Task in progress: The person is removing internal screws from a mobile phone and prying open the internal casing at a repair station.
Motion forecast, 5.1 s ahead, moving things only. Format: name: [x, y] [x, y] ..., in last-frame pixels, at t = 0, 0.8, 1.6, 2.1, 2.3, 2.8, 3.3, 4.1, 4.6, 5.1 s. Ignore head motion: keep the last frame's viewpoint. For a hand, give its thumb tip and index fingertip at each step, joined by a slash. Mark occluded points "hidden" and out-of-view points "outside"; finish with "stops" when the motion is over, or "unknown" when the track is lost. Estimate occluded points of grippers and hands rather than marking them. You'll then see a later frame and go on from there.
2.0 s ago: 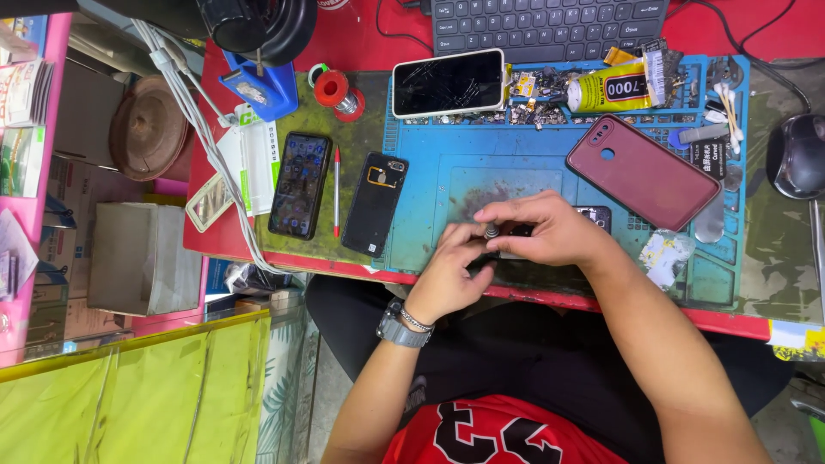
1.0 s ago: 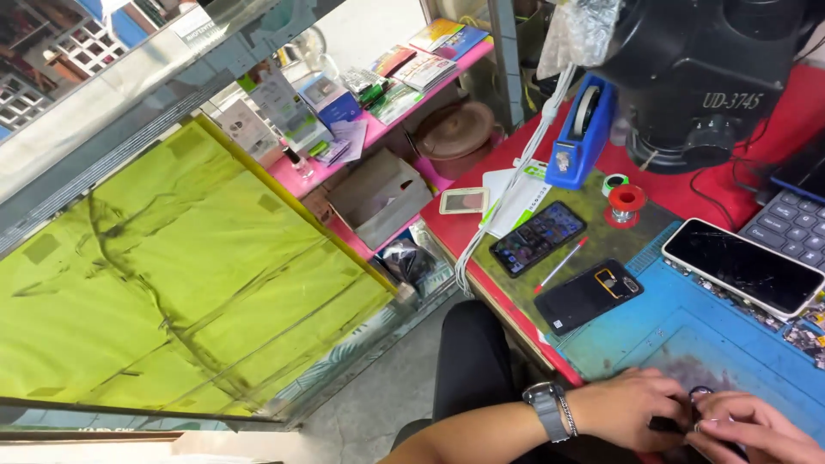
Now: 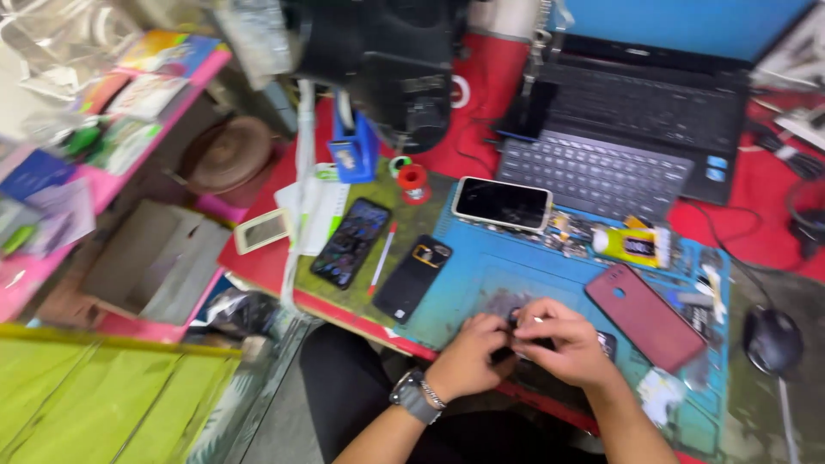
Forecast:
black smartphone with back cover removed: [548, 343] [559, 343] [559, 343] [565, 348] [571, 344] [577, 376] [560, 397] [555, 420] [575, 350] [614, 146]
black and silver inner phone casing: [548, 343] [559, 343] [559, 343] [565, 348] [571, 344] hidden hidden hidden hidden hidden
gray precision screwdriver: [532, 322] [557, 298] [662, 299] [772, 408] [777, 423] stops
SIM ejector pin on a metal chain: [532, 64] [532, 64] [532, 64] [532, 64] [532, 64] [532, 64] [532, 64] [532, 64] outside outside
left hand: [515, 361]/[518, 349] [500, 333]/[504, 334] [494, 318]/[498, 299] [542, 375]/[559, 325] [550, 374]/[546, 339] [556, 413]/[563, 382] [570, 387]/[564, 385] [563, 341]/[563, 341] [570, 38]/[568, 28] [602, 49]/[606, 58]
right hand: [518, 341]/[513, 332] [558, 298]/[570, 266] [669, 294]/[709, 274] [749, 402]/[787, 387] [639, 406]/[645, 386] [563, 394]/[561, 350] [551, 406]/[546, 363] [564, 419]/[517, 378] [576, 341]/[555, 314] [603, 137]/[608, 134]

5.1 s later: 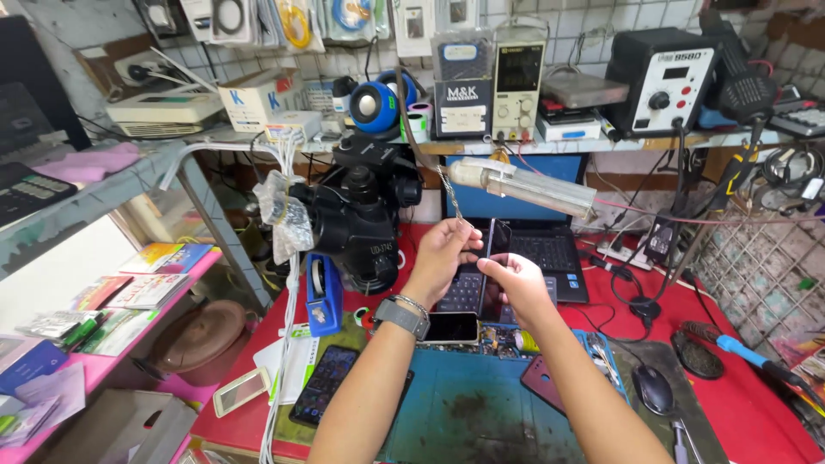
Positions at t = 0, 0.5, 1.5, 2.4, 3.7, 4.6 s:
black smartphone with back cover removed: [490, 268] [480, 261] [479, 259] [518, 438] [526, 436] [526, 439]
small SIM card tray: hidden hidden hidden hidden [461, 402] [424, 412]
left hand: [466, 223]/[470, 227] [463, 223]/[466, 226] [460, 234]/[461, 235] [488, 407]/[484, 414] [461, 402]/[450, 402] [421, 406]/[424, 401]
right hand: [482, 264]/[486, 263] [472, 256]/[478, 257] [451, 261]/[482, 265] [514, 438]/[520, 416] [524, 435]/[528, 418] [523, 438]/[529, 420]

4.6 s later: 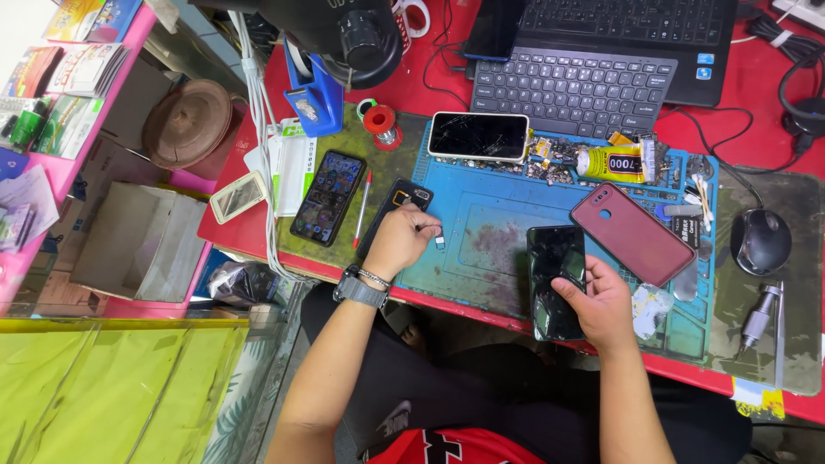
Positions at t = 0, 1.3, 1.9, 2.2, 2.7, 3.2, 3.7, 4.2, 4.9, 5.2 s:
black smartphone with back cover removed: [558, 282] [518, 319] [523, 309] [515, 264] [510, 245] [515, 245] [511, 245] [519, 256] [539, 277] [544, 294]
left hand: [438, 231]/[442, 225] [487, 307]/[483, 277] [536, 323]/[539, 292] [534, 272]/[522, 253] [531, 259]/[507, 234] [534, 264]/[510, 235] [526, 252]/[506, 235] [534, 270]/[512, 247] [539, 306]/[525, 265] [536, 315]/[531, 278]
right hand: [555, 279]/[568, 259] [578, 332]/[557, 294] [580, 320]/[571, 303] [545, 321]/[548, 312] [538, 295]/[541, 288] [539, 294]/[543, 288] [540, 289]/[543, 283] [549, 256]/[553, 249] [587, 304]/[589, 300] [586, 321]/[590, 318]

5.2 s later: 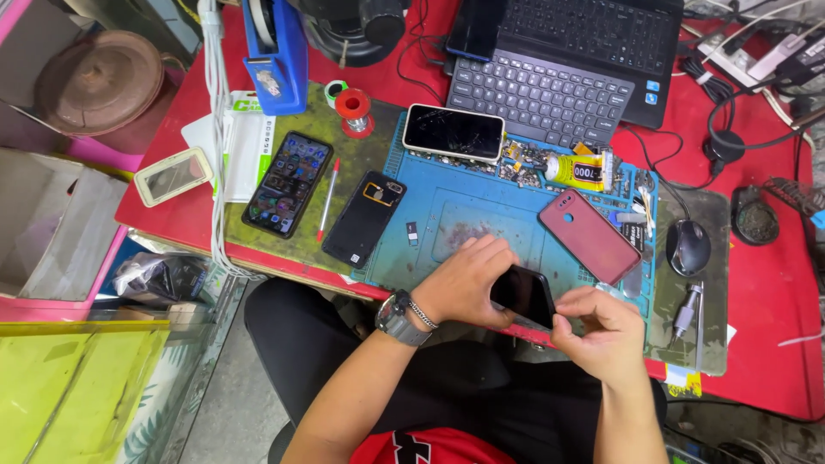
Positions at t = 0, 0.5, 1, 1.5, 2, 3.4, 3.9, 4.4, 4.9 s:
black smartphone with back cover removed: [520, 291] [523, 297] [527, 302] [529, 299] [533, 305] [539, 301] [541, 306] [525, 280] [513, 276]
left hand: [512, 312]/[509, 275] [508, 317]/[518, 273] [512, 321]/[516, 277] [512, 319]/[517, 278] [514, 319]/[524, 279] [516, 313]/[521, 280] [515, 317]/[528, 282] [523, 267]/[521, 274] [480, 262]/[485, 256]
right hand: [556, 316]/[561, 314] [556, 313]/[552, 281] [560, 312]/[556, 287] [561, 311]/[558, 284] [569, 304]/[569, 295] [576, 304]/[574, 287] [580, 311]/[570, 297] [567, 304]/[565, 301] [562, 308]/[559, 304]

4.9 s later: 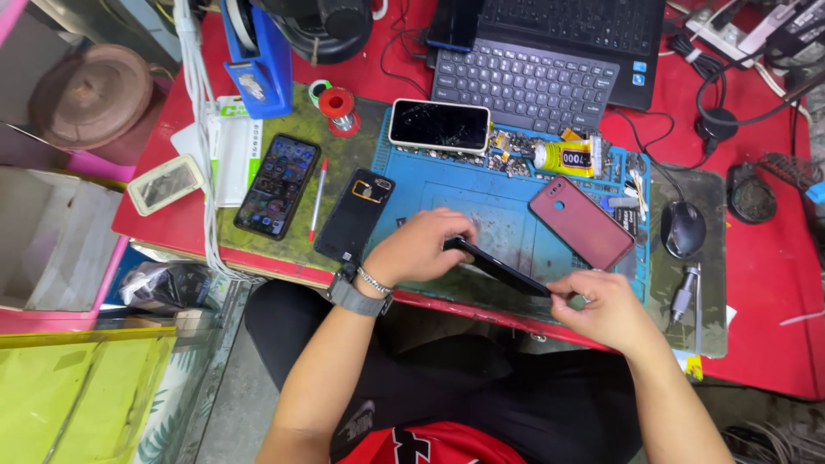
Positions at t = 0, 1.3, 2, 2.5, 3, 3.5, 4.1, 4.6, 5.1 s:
black smartphone with back cover removed: [500, 268] [522, 257] [521, 268] [532, 276] [529, 294] [531, 277] [500, 258] [504, 258] [500, 252]
left hand: [466, 256]/[470, 249] [528, 274]/[524, 223] [523, 286]/[531, 242] [534, 298]/[560, 275] [562, 310]/[567, 306] [540, 303]/[533, 238] [520, 296]/[511, 248] [517, 299]/[512, 250] [506, 274]/[506, 245]
right hand: [552, 298]/[548, 293] [543, 255]/[539, 250] [553, 292]/[559, 294] [579, 290]/[571, 278] [586, 331]/[590, 314] [591, 267]/[598, 251] [524, 315]/[520, 274] [523, 312]/[512, 275] [519, 309]/[516, 275]

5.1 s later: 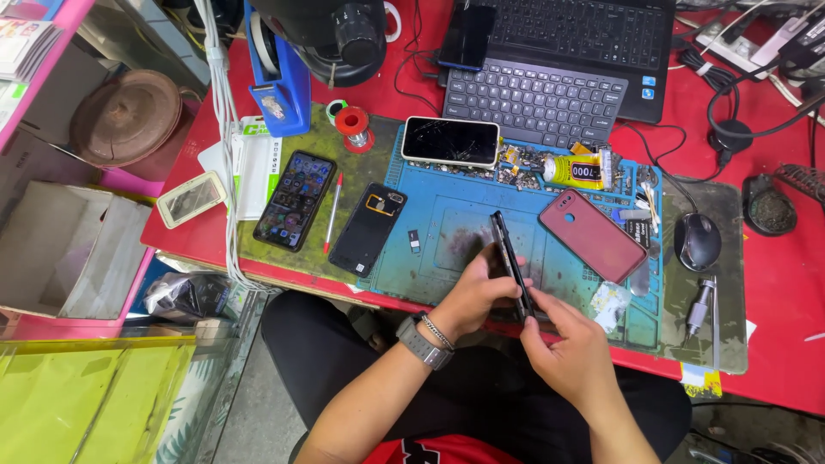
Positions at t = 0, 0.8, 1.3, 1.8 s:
black smartphone with back cover removed: [512, 266] [478, 257] [472, 263] [470, 262]
black and silver inner phone casing: [508, 267] [525, 256] [535, 261] [533, 262]
left hand: [519, 288]/[519, 258] [479, 259]/[491, 246] [459, 272]/[447, 267] [325, 224]/[280, 214]
right hand: [532, 322]/[528, 288] [566, 292]/[555, 279] [576, 300]/[576, 290] [533, 329]/[526, 316]

